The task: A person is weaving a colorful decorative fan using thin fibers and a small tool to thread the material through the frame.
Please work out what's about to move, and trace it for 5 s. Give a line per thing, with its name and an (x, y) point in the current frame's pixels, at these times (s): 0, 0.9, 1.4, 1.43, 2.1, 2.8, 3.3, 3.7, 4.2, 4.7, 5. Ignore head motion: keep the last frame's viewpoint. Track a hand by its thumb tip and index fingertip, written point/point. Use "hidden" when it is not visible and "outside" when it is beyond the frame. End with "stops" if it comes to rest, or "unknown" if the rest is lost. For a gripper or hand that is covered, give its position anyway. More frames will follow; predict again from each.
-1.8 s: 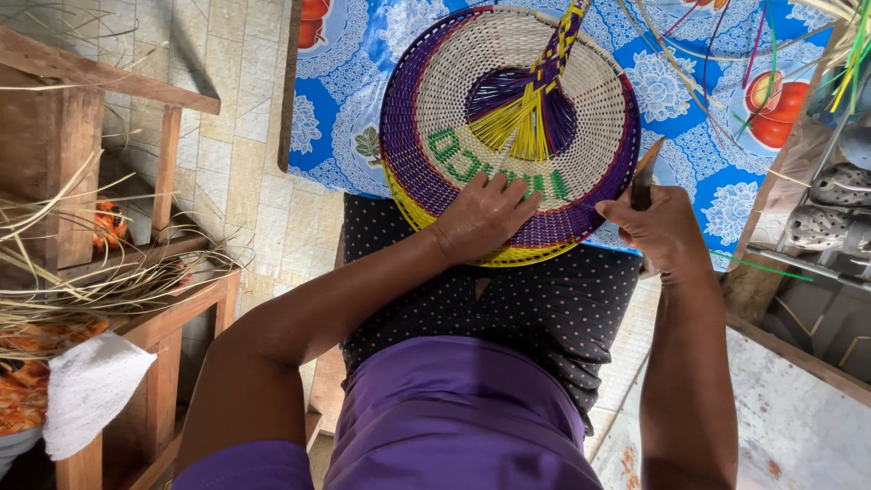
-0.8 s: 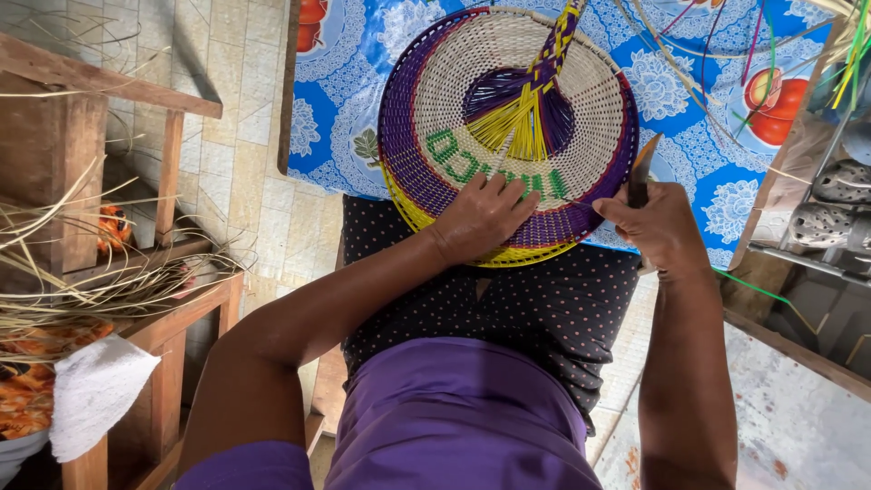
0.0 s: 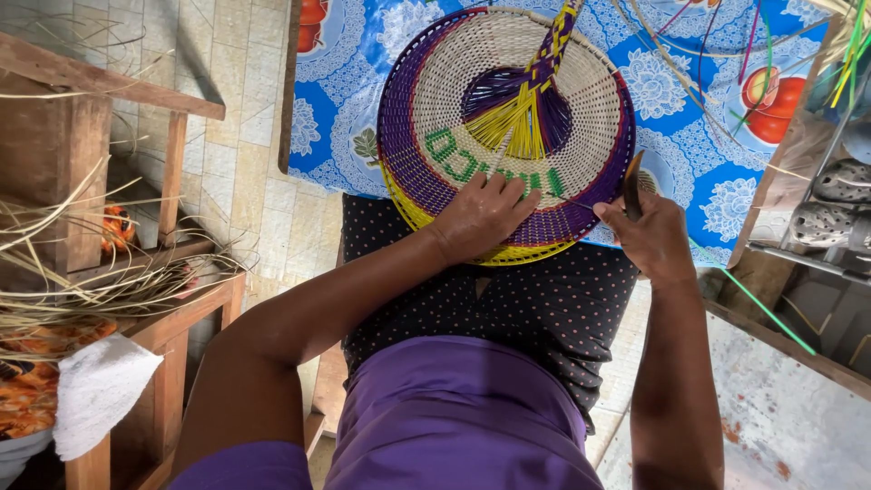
colorful round woven fan: (506, 136) (507, 139) (507, 140) (507, 140) (506, 139) (494, 149) stops
small knife: (631, 201) (637, 201) (635, 204) (635, 204) (636, 198) (606, 169) (595, 172) (597, 161) (601, 181) stops
thin green fiber strip: (694, 249) (696, 233) (696, 232) (696, 231) (689, 237) (591, 192) (596, 186) (664, 172) (616, 188) (403, 183) (383, 175)
left hand: (521, 207)/(538, 190) (520, 208)/(538, 192) (521, 207)/(542, 191) (521, 208)/(542, 191) (525, 201)/(541, 187) (532, 184)/(523, 191) (473, 201)/(470, 201) (510, 192)/(512, 194) (474, 194)/(469, 195) (332, 188)/(328, 184) (314, 177)/(306, 174)
right hand: (597, 206)/(608, 218) (602, 210)/(611, 222) (601, 209)/(612, 221) (602, 209)/(613, 221) (596, 208)/(617, 216) (592, 182)/(601, 176) (571, 194)/(593, 184) (563, 189)/(599, 187) (579, 183)/(592, 179) stops

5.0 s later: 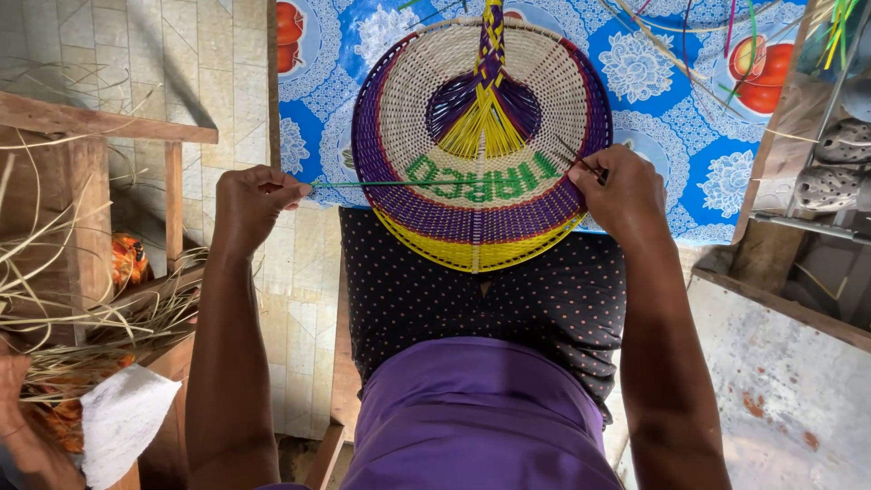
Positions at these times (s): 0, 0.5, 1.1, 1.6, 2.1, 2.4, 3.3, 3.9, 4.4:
small knife: (588, 166) (588, 165) (588, 165) (588, 150) (552, 205) (549, 204) (559, 204) (619, 175) (670, 151)
thin green fiber strip: (374, 184) (367, 181) (370, 181) (321, 178) (525, 295) (529, 286) (552, 292) (631, 203) (704, 122)
left hand: (306, 193)/(298, 190) (303, 189)/(294, 188) (301, 190)/(295, 187) (308, 191)/(300, 188) (521, 403)/(517, 395) (545, 415)/(533, 409) (586, 416)/(580, 408) (539, 211)/(531, 224) (527, 182)/(548, 170)
right hand: (573, 171)/(585, 165) (573, 170)/(584, 165) (573, 169)/(585, 165) (583, 162)/(587, 174) (561, 209)/(546, 184) (559, 206)/(545, 184) (559, 217)/(552, 191) (732, 194)/(731, 197) (631, 158)/(664, 177)

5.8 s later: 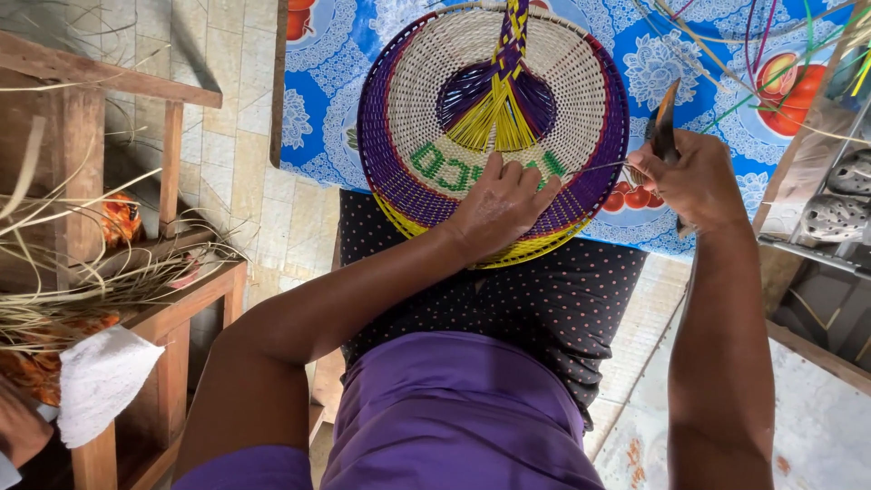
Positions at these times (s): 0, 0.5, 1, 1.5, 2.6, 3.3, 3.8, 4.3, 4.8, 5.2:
small knife: (663, 139) (659, 137) (661, 140) (655, 149) (595, 158) (590, 155) (639, 173) (647, 166) (634, 162) (638, 157)
thin green fiber strip: (708, 129) (710, 129) (702, 135) (694, 140) (656, 152) (581, 175) (592, 175) stops
left hand: (534, 186)/(555, 173) (537, 189)/(558, 174) (535, 188)/(549, 177) (535, 189)/(549, 176) (540, 195)/(519, 163) (402, 188)/(394, 192) (493, 150)/(485, 155) (529, 165)/(529, 164) (514, 173)/(523, 173) (519, 184)/(532, 174)
right hand: (632, 155)/(641, 162) (628, 155)/(638, 162) (622, 167)/(631, 164) (614, 171)/(619, 177) (582, 172)/(600, 167) (564, 178)/(592, 172) (579, 187)/(596, 147) (601, 174)/(617, 194) stops

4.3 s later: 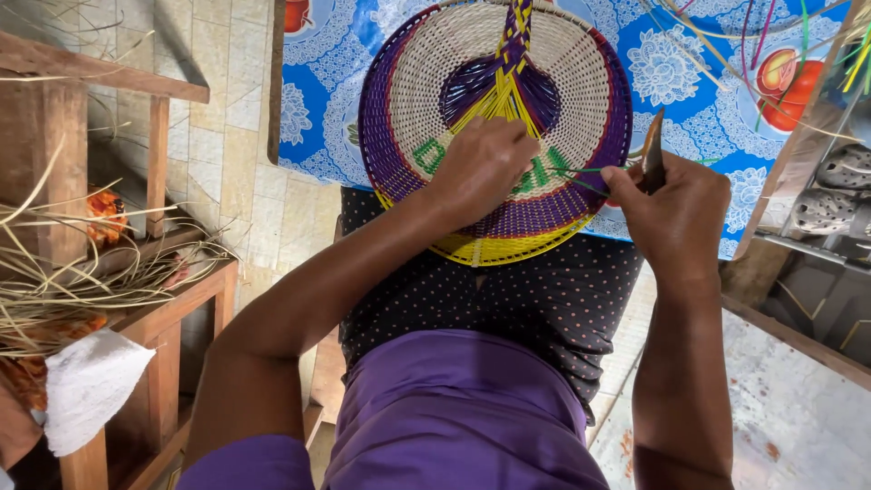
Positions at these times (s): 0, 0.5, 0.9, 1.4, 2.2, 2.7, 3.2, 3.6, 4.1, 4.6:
small knife: (652, 162) (637, 158) (640, 153) (653, 160) (585, 160) (580, 166) (580, 165) (586, 162) (609, 186) (616, 183)
thin green fiber strip: (593, 171) (590, 170) (590, 173) (601, 170) (568, 176) (606, 168) (607, 168) (613, 168) (592, 170) (475, 162)
left hand: (532, 161)/(532, 160) (517, 169)/(526, 169) (521, 180)/(534, 170) (517, 174)/(533, 170) (520, 175)/(516, 157) (516, 161)/(515, 168) (468, 195)/(476, 181) (487, 179)/(482, 178) (456, 165)/(455, 157) (397, 157)/(393, 157)
right hand: (605, 170)/(621, 190) (604, 171)/(623, 192) (603, 173)/(620, 188) (605, 177)/(627, 190) (562, 178)/(587, 185) (568, 184)/(579, 174) (561, 188)/(579, 174) (556, 174)/(584, 171) (577, 192)/(601, 204) (577, 189)/(596, 196)

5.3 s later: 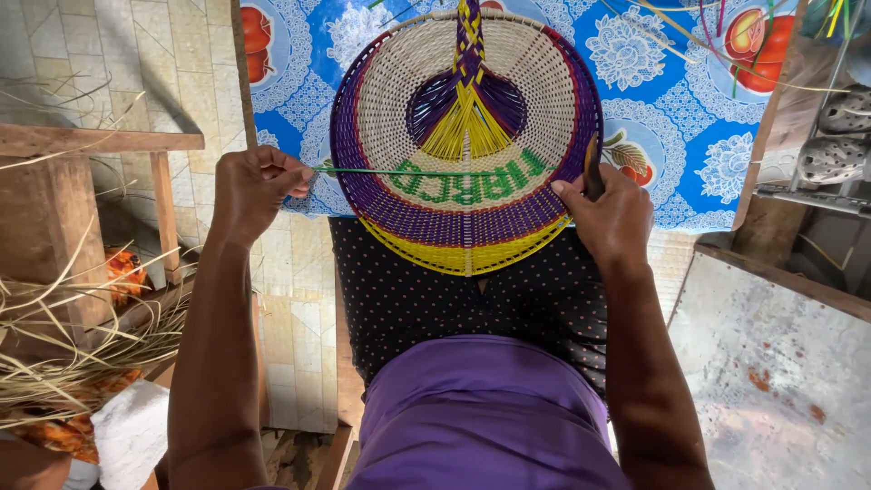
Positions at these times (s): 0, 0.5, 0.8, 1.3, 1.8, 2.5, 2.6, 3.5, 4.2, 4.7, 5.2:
small knife: (593, 174) (593, 174) (592, 174) (592, 173) (592, 175) (571, 155) (571, 153) (527, 207) (529, 207) (546, 208) (565, 318)
thin green fiber strip: (370, 171) (368, 171) (366, 170) (366, 170) (366, 170) (355, 198) (367, 221) (497, 327) (528, 328) (556, 348) (533, 316)
left hand: (310, 175)/(304, 175) (306, 176)/(303, 172) (303, 177)/(300, 174) (300, 174)/(296, 173) (297, 177)/(296, 175) (329, 219)/(317, 217) (346, 240)/(333, 238) (476, 362)/(475, 355) (542, 427)/(533, 421) (556, 397)/(547, 399) (539, 330)/(534, 330)
right hand: (558, 184)/(578, 191) (558, 184)/(579, 192) (558, 185)/(578, 193) (559, 183)/(579, 192) (559, 185)/(580, 193) (538, 175)/(574, 181) (538, 174)/(576, 184) (541, 214)/(530, 190) (547, 220)/(527, 189) (543, 228)/(542, 188) (537, 339)/(545, 349)

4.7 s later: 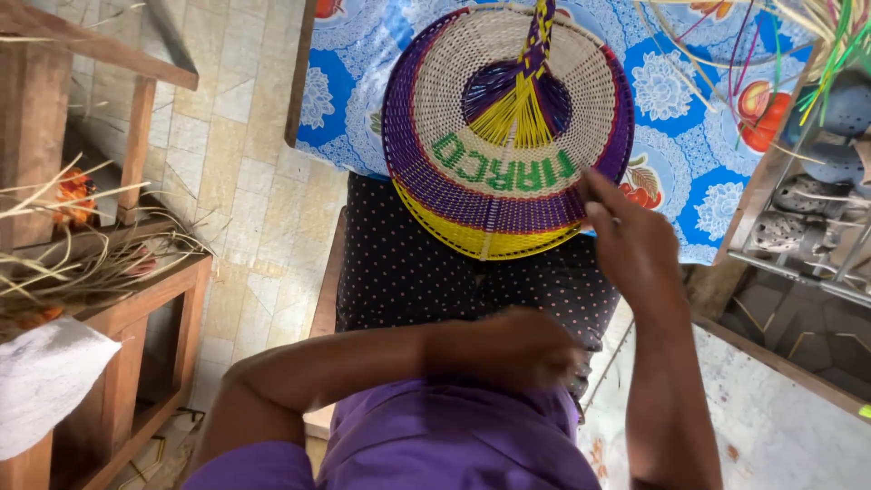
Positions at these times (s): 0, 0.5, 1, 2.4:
small knife: (591, 195) (583, 303) (791, 386) (775, 427)
thin green fiber strip: (574, 327) (552, 297) (486, 260) (403, 184)
left hand: (568, 372)/(559, 375) (556, 311)/(550, 310) (482, 270)/(481, 278) (374, 203)/(383, 202)
right hand: (586, 211)/(587, 177) (554, 318)/(557, 331) (781, 308)/(811, 332) (743, 406)/(782, 413)

